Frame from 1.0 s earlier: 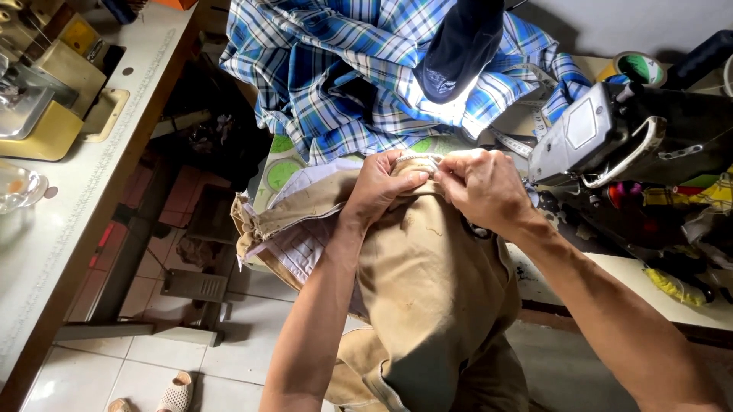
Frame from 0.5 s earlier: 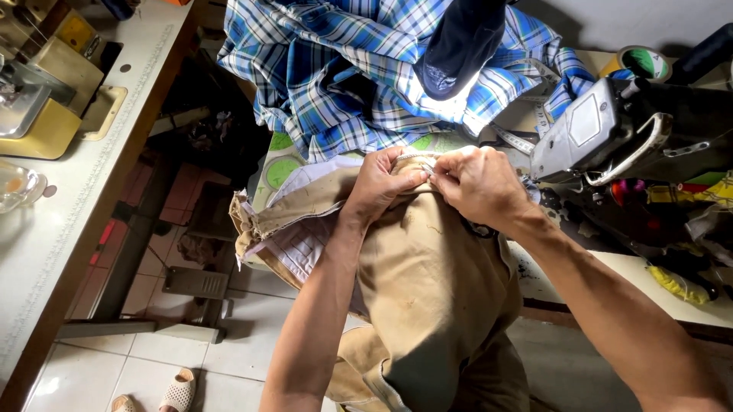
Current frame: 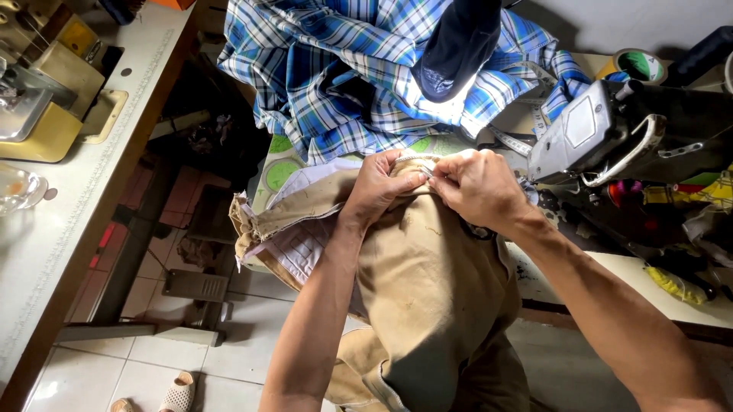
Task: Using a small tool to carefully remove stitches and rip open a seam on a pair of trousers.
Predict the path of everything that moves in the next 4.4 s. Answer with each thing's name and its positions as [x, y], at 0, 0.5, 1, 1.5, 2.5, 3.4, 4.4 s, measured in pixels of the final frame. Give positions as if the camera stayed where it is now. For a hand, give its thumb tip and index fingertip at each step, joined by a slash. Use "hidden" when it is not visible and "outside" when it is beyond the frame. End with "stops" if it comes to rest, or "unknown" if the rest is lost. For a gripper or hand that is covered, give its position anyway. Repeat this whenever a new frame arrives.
small metal seam ripper: [433, 169] [440, 165] [434, 166] [455, 143] [441, 164] [443, 162] [443, 169]
right hand: [439, 178]/[442, 189] [447, 172]/[441, 187] [435, 173]/[442, 183] [452, 153]/[455, 185] [440, 171]/[444, 196] [440, 161]/[440, 190] [444, 165]/[445, 199]

